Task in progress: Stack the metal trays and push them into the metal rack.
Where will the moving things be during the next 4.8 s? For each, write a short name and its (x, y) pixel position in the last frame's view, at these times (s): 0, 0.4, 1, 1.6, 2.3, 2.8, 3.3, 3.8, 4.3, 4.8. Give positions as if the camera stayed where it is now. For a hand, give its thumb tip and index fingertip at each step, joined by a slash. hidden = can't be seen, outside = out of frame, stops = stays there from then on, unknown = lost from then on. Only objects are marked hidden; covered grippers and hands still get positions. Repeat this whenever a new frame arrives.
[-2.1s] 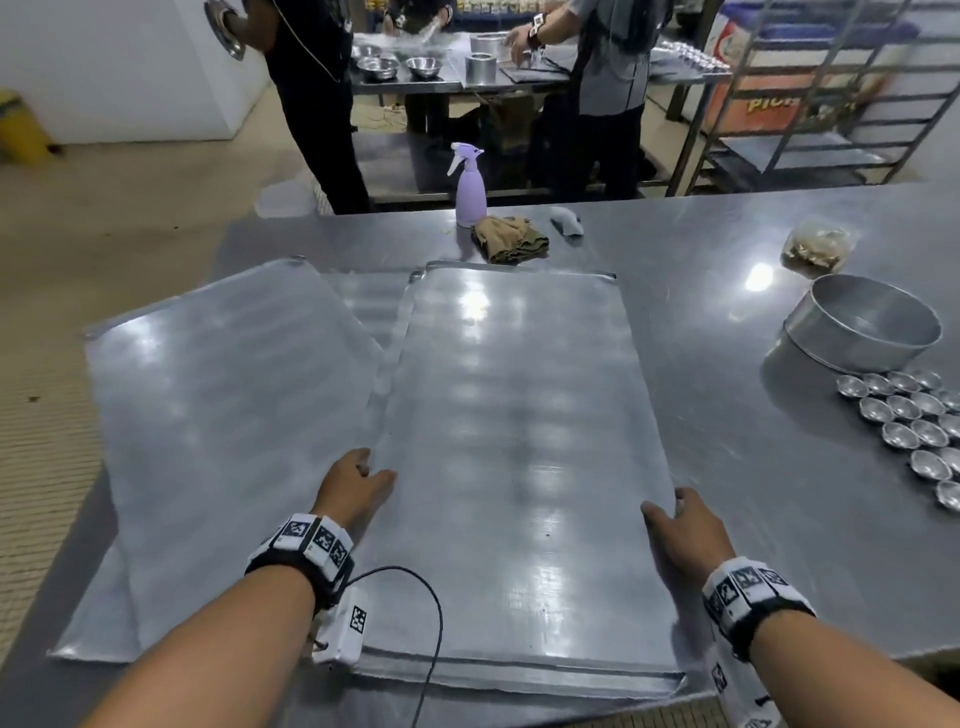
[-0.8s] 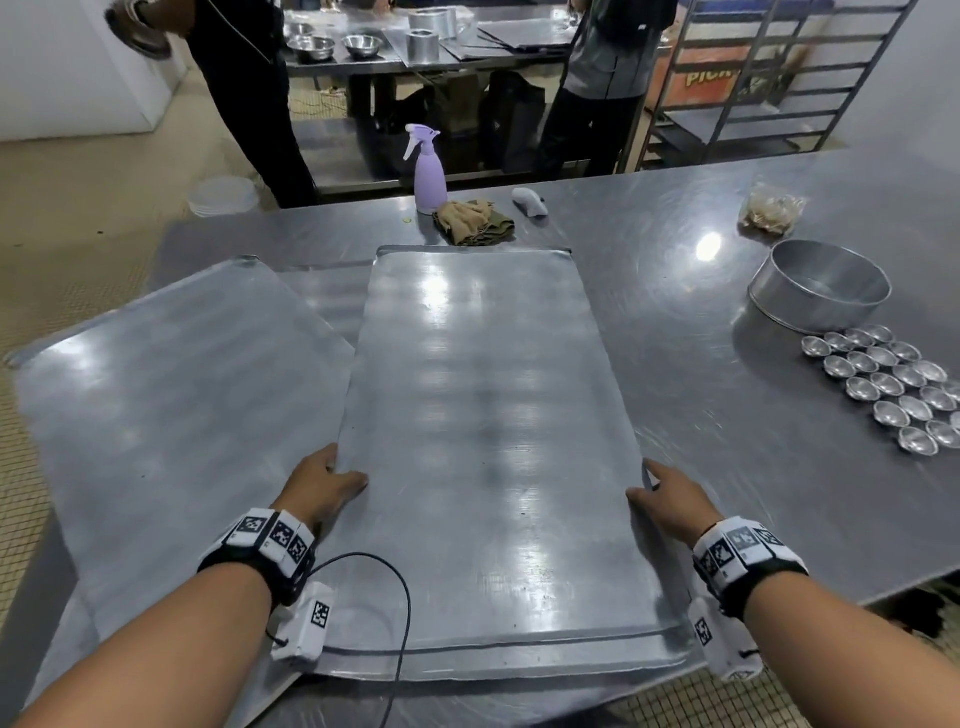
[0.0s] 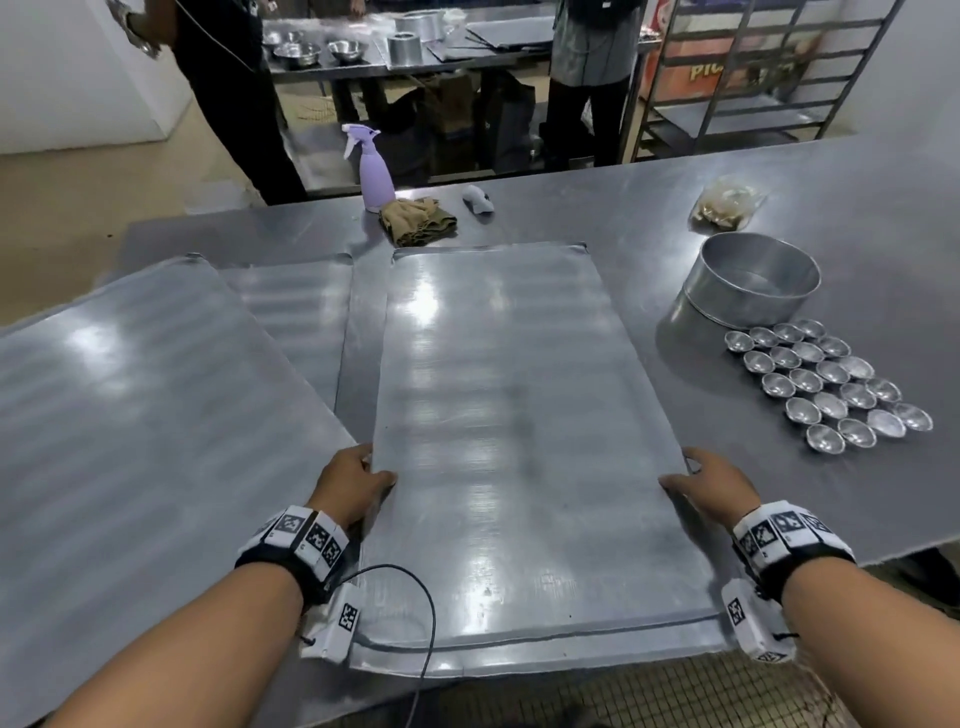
stack of flat metal trays: (510, 420) (554, 424) (561, 427) (554, 434) (566, 471) (618, 503) (619, 506) (621, 532) (610, 521) (617, 529)
left hand: (395, 476)/(394, 461) (444, 497)/(423, 482) (536, 563)/(517, 539) (575, 691)/(552, 661) outside outside outside outside (532, 713)/(486, 696) (514, 701)/(476, 680)
right hand: (659, 484)/(664, 468) (706, 477)/(698, 464) (688, 522)/(683, 502) (646, 675)/(647, 639) (653, 718)/(668, 706) outside (790, 619)/(794, 581) (822, 684)/(810, 565) (792, 605)/(805, 578) (808, 622)/(802, 595)

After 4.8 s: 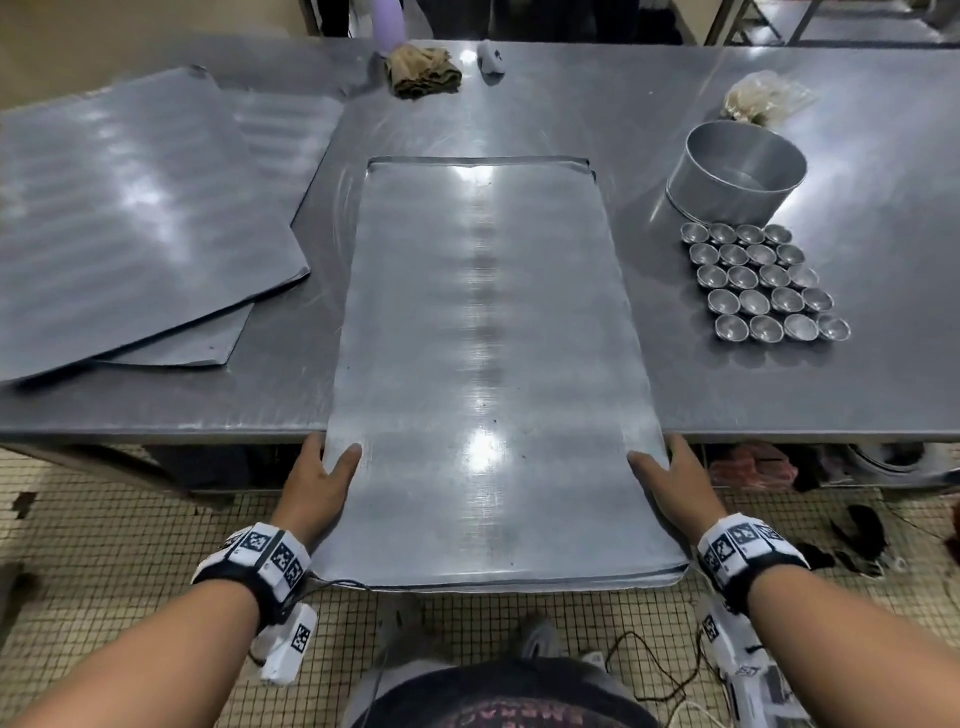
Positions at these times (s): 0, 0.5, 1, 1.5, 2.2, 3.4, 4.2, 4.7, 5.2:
stack of flat metal trays: (487, 345) (501, 337) (261, 92) hidden hidden outside outside outside outside
left hand: (359, 442)/(343, 433) (356, 434)/(349, 439) (64, 342)/(60, 357) unknown
right hand: (630, 453)/(642, 440) (663, 420)/(671, 430) (549, 214)/(564, 229) outside outside outside outside outside outside

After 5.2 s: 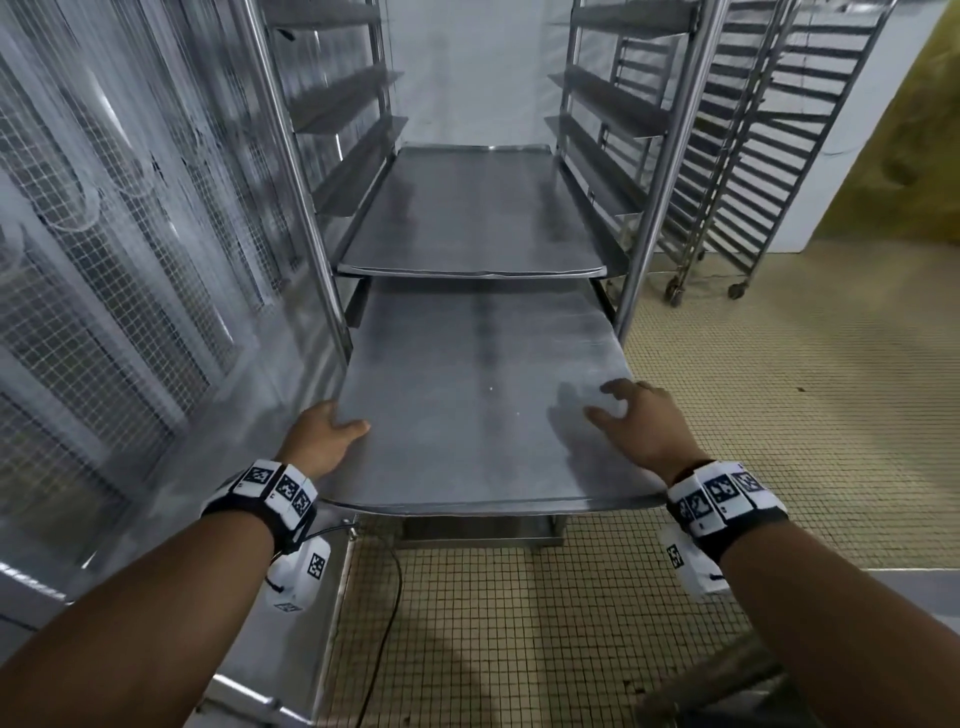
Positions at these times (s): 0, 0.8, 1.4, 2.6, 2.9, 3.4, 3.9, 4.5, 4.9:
stack of flat metal trays: (487, 375) (460, 384) (459, 380) (483, 308) (487, 300) (484, 297) (476, 297) (470, 303) (548, 298)
left hand: (369, 424)/(350, 411) (441, 534)/(436, 480) (431, 508)/(415, 466) (448, 365)/(428, 352) (452, 341)/(432, 330) (444, 329)/(431, 312) (443, 324)/(432, 308) (467, 338)/(446, 333) (670, 441)/(662, 446)
right hand: (588, 409)/(604, 390) (497, 518)/(487, 493) (489, 508)/(497, 472) (511, 369)/(528, 354) (514, 346)/(523, 332) (513, 319)/(516, 312) (511, 319)/(511, 311) (609, 430)/(631, 415) (765, 536)/(788, 540)

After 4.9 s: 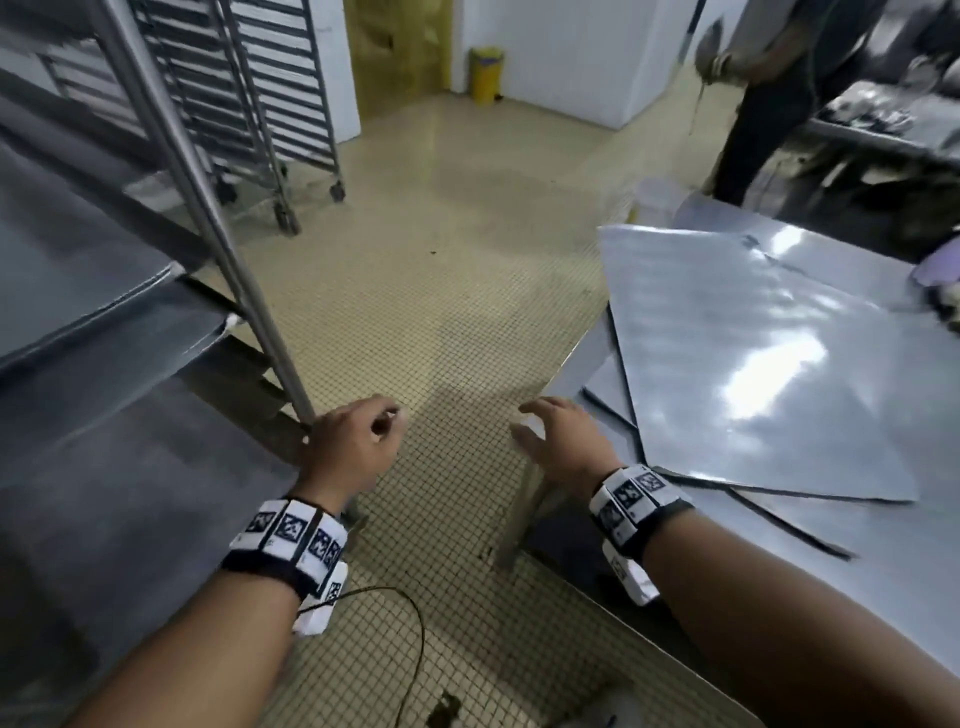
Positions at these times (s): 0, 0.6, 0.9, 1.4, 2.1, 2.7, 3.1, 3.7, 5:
flat metal tray: (742, 360) (793, 359) (788, 355) (740, 349) (699, 340) (697, 335) (749, 334) (771, 334) (776, 334)
left hand: (394, 415)/(390, 421) (676, 457)/(649, 428) (625, 451)/(611, 414) (590, 403)/(573, 395) (595, 350)/(583, 349) (600, 336)/(588, 319) (659, 313)/(646, 297) (670, 310)/(666, 308) (662, 327)/(646, 326)
right hand: (507, 426)/(517, 411) (819, 483)/(818, 477) (853, 482)/(850, 477) (810, 464)/(822, 452) (788, 416)/(810, 417) (784, 395)/(796, 402) (843, 422)/(860, 425) (865, 425)/(883, 427) (867, 454)/(869, 457)

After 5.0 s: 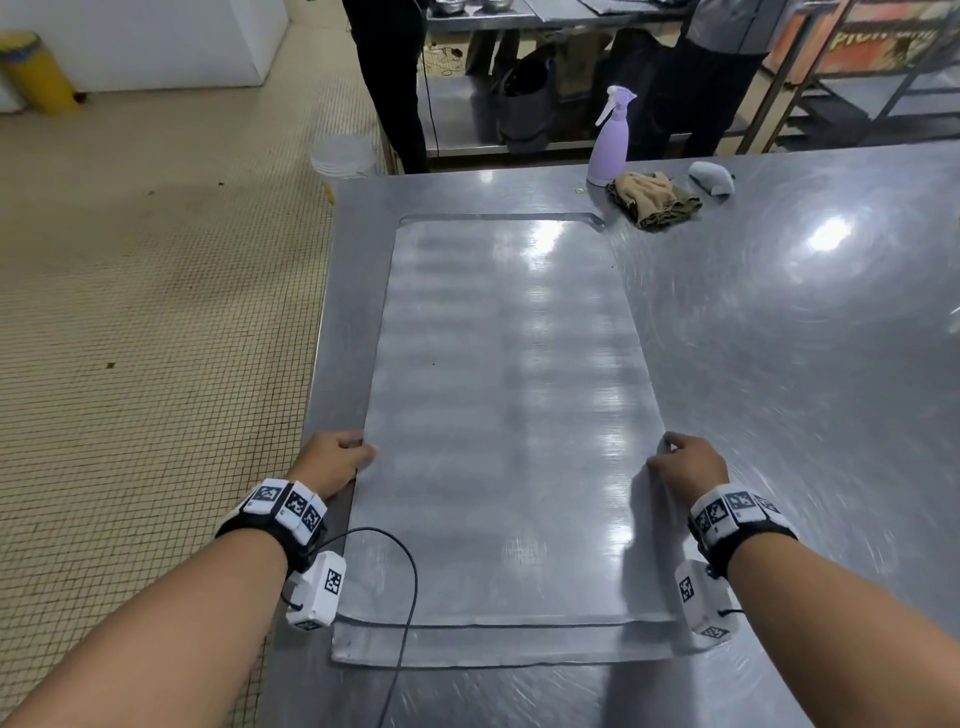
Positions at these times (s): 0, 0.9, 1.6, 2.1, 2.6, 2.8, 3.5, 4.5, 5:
flat metal tray: (507, 402) (580, 408) (612, 447) (596, 468) (603, 502) (632, 529) (741, 635) (724, 647) (734, 649)
flat metal tray: (507, 644) (507, 644) (633, 636) (633, 678) (644, 720) hidden hidden hidden hidden
left hand: (383, 449)/(369, 442) (553, 597)/(524, 572) (584, 673)/(576, 660) (588, 709)/(562, 706) outside outside outside outside outside
right hand: (658, 465)/(663, 469) (702, 592)/(692, 565) (721, 642)/(722, 632) (720, 675)/(730, 666) outside/(751, 710) outside outside outside/(943, 707) outside

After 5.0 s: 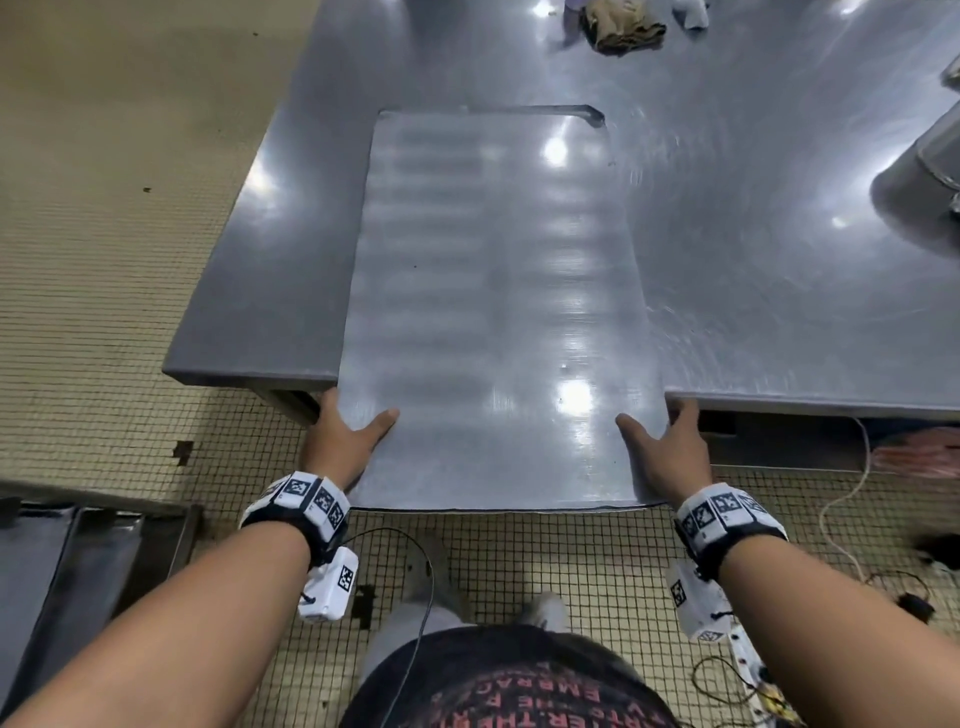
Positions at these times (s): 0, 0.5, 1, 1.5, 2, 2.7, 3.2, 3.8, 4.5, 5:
flat metal tray: (498, 293) (516, 325) (515, 326) (512, 312) (513, 315) (511, 299) (370, 66) outside hidden hidden
left hand: (399, 407)/(352, 390) (409, 451)/(365, 427) (383, 421)/(358, 425) (372, 418)/(360, 432) (372, 417)/(360, 436) (354, 399)/(347, 425) (195, 228)/(191, 277) outside unknown
right hand: (622, 418)/(666, 399) (641, 468)/(676, 456) (654, 423)/(663, 437) (666, 424)/(670, 443) (666, 427)/(671, 448) (691, 373)/(692, 394) (601, 145)/(614, 187) outside outside/(161, 300) outside

